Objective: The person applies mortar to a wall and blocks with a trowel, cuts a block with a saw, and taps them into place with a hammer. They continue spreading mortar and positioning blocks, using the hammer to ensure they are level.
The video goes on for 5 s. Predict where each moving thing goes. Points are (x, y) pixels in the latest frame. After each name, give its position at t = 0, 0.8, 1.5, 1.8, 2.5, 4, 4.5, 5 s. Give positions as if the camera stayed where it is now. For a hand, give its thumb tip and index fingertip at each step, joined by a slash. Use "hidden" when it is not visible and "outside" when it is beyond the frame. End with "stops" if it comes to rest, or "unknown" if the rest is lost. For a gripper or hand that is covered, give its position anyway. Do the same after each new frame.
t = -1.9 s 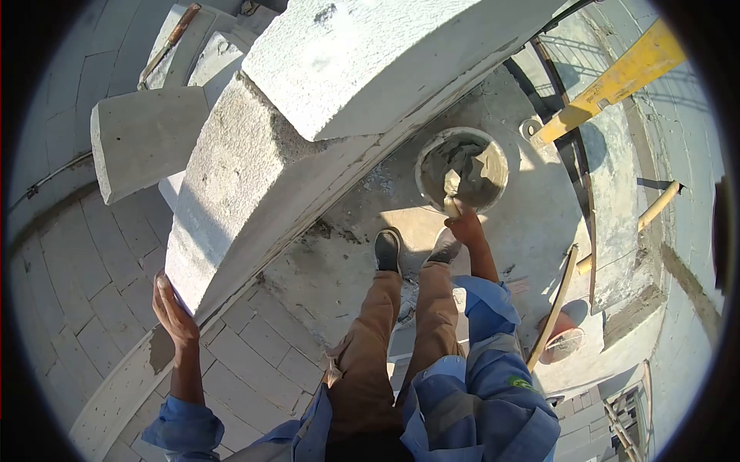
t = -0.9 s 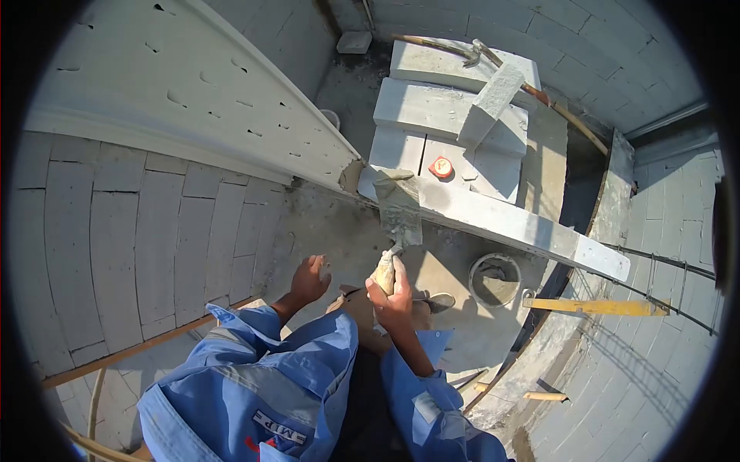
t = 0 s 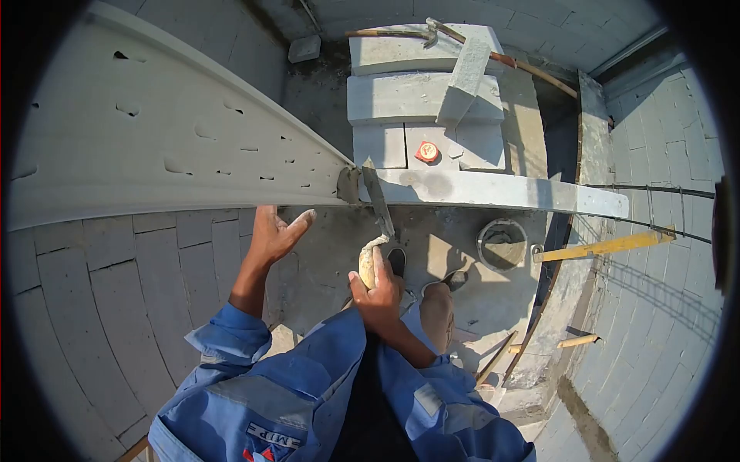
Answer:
mortar trowel with pale handle: (380, 222) (355, 195) (357, 222) (370, 222) (363, 228) (478, 245) (507, 266) (406, 247)
left hand: (309, 213)/(300, 187) (327, 215)/(321, 197) (326, 210)/(323, 193) (327, 213)/(321, 192) (323, 212)/(321, 193) (396, 289)/(382, 271) (336, 281)/(327, 257) (286, 224)/(277, 188)
right hand: (352, 278)/(374, 250) (331, 253)/(354, 221) (330, 287)/(356, 253) (340, 277)/(367, 246) (332, 303)/(360, 264) (467, 256)/(466, 254) (500, 290)/(502, 281) (378, 306)/(391, 278)

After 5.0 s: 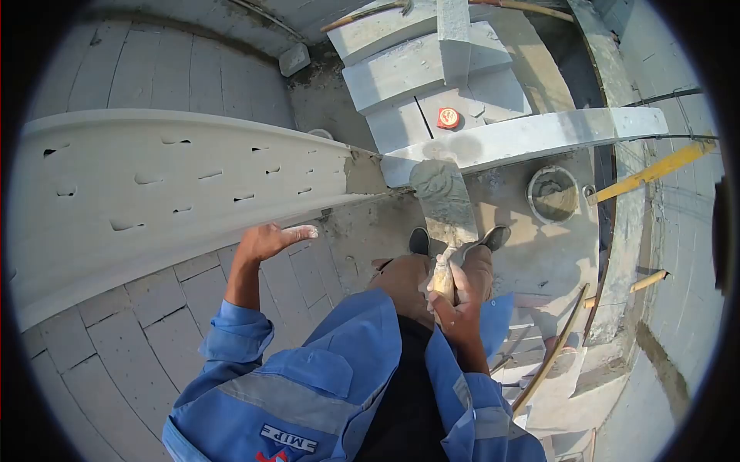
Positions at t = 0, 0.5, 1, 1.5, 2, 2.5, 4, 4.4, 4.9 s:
mortar trowel with pale handle: (449, 225) (397, 205) (390, 208) (378, 219) (398, 252) (363, 224) (536, 197) (550, 208) (528, 264)
left hand: (314, 234)/(296, 201) (341, 213)/(334, 170) (335, 211)/(332, 180) (338, 213)/(335, 177) (338, 211)/(334, 180) (337, 217)/(334, 189) (409, 290)/(386, 280) (405, 271)/(386, 258) (318, 238)/(302, 210)
right hand: (433, 297)/(441, 263) (373, 261)/(396, 232) (372, 267)/(389, 239) (359, 287)/(377, 252) (374, 327)/(398, 291) (345, 285)/(368, 253) (523, 206)/(523, 208) (554, 226)/(554, 220) (514, 314)/(515, 296)

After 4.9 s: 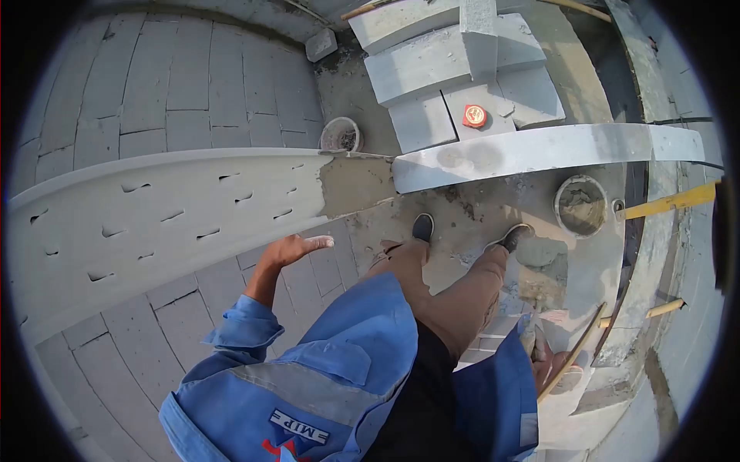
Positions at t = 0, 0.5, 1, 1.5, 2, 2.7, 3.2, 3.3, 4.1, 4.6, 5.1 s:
mortar trowel with pale handle: (539, 291) (390, 222) (423, 264) (391, 214) (363, 236) (420, 220) (398, 215) (392, 224) (396, 223) (398, 247) (396, 215)
left hand: (323, 240)/(310, 210) (321, 219)/(329, 195) (324, 216)/(326, 182) (328, 229)/(312, 151) (333, 227)/(330, 160) (331, 224)/(331, 185) (325, 221)/(327, 207) (325, 217)/(326, 204) (326, 225)/(333, 207) (328, 233)/(335, 205) (325, 230)/(327, 203)
right hand: (515, 343)/(520, 322) (341, 298)/(366, 273) (370, 339)/(399, 315) (349, 299)/(373, 267) (328, 323)/(347, 294) (381, 292)/(406, 265) (360, 303)/(383, 268) (349, 316)/(372, 278) (339, 304)/(365, 274) (367, 322)/(389, 295) (354, 290)/(382, 257)

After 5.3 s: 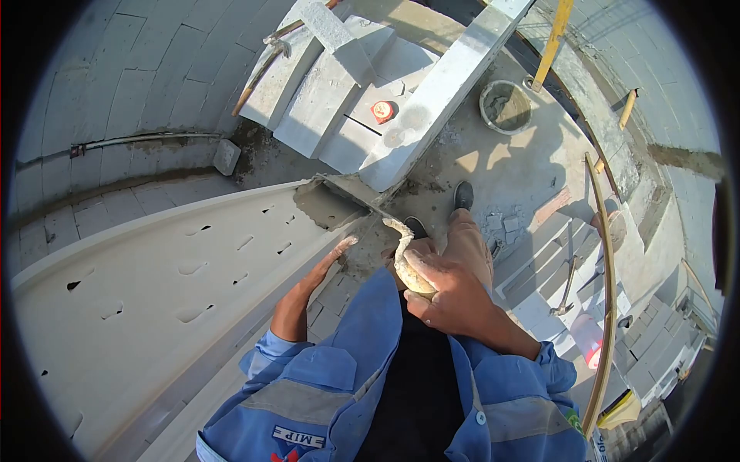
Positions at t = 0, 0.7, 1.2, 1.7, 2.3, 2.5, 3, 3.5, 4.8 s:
mortar trowel with pale handle: (382, 216) (527, 161) (513, 114) (503, 114) (503, 114) (503, 114) (503, 114) (503, 114) (512, 115)
short cut white concrete block: (335, 44) (335, 44) (335, 44) (335, 43) (333, 54) (347, 38) (410, 60) (524, 161) (493, 165)
left hand: (352, 243)/(337, 227) (356, 244)/(339, 233) (474, 162)/(457, 159) (344, 13)/(305, 18) (347, 37)/(320, 45) (363, 27)/(318, 40) (468, 77)/(353, 59) (541, 163)/(516, 118) (511, 163)/(485, 147)
right hand: (411, 298)/(407, 250) (521, 201)/(523, 184) (516, 128)/(517, 129) (539, 123)/(545, 121) (543, 95)/(547, 97) (558, 43)/(557, 38) (535, 34)/(534, 28) (517, 129)/(520, 131) (525, 129)/(520, 123)

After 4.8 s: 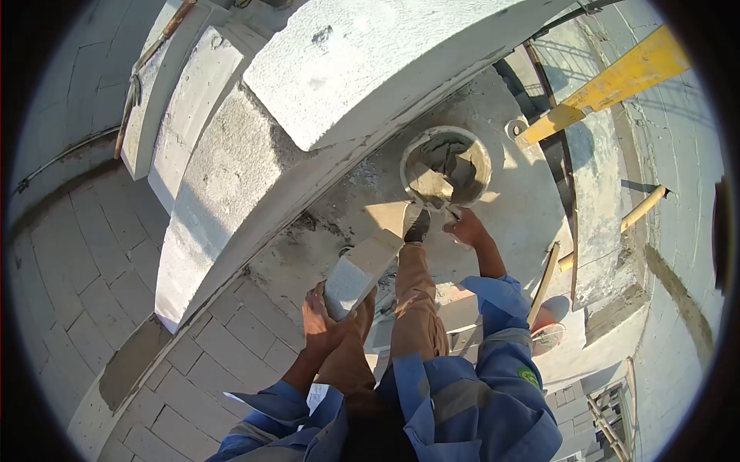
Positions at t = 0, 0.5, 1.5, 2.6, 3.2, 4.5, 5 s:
mortar trowel with pale handle: (439, 196) (310, 340) (216, 316) (173, 366) (198, 333) (184, 357) (189, 365)
short cut white concrete block: (361, 275) (285, 335) (262, 362) (266, 361) (268, 363) (278, 365) (269, 367)
left hand: (353, 313)/(323, 281) (288, 365)/(257, 349) (271, 383)/(248, 373) (272, 382)/(251, 372) (277, 384)/(252, 376) (285, 387)/(262, 379) (277, 387)/(256, 379)
right hand: (445, 228)/(448, 211) (340, 414)/(340, 383) (246, 357)/(233, 343) (178, 387)/(185, 381) (205, 368)/(212, 352) (184, 376)/(195, 368) (195, 391)/(205, 379)

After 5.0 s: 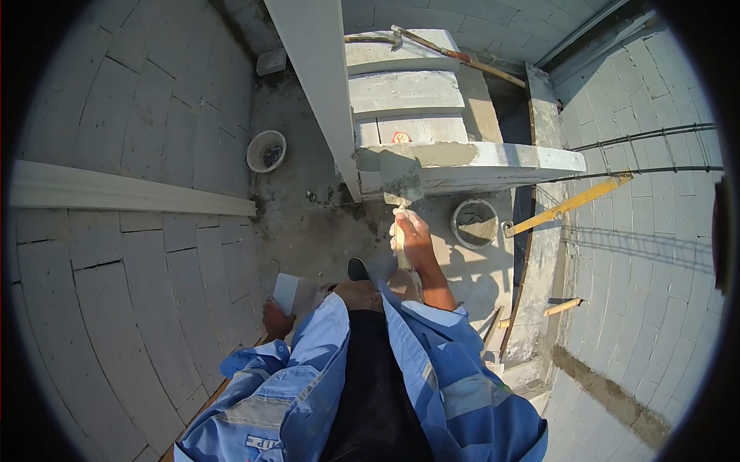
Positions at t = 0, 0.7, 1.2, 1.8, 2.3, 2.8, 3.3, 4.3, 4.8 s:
mortar trowel with pale handle: (401, 194) (454, 178) (498, 180) (496, 177) (487, 216) (416, 186) (452, 190) (526, 214) (543, 162)
short cut white concrete block: (291, 295) (301, 283) (310, 290) hidden hidden (307, 279) (298, 289) (308, 270) (327, 276)
right hand: (401, 213)/(394, 216) (442, 195)/(440, 206) (497, 190)/(489, 194) (498, 190)/(486, 193) (490, 233)/(478, 232) (425, 191)/(412, 199) (452, 198)/(442, 206) (508, 244)/(522, 231) (566, 170)/(558, 160)

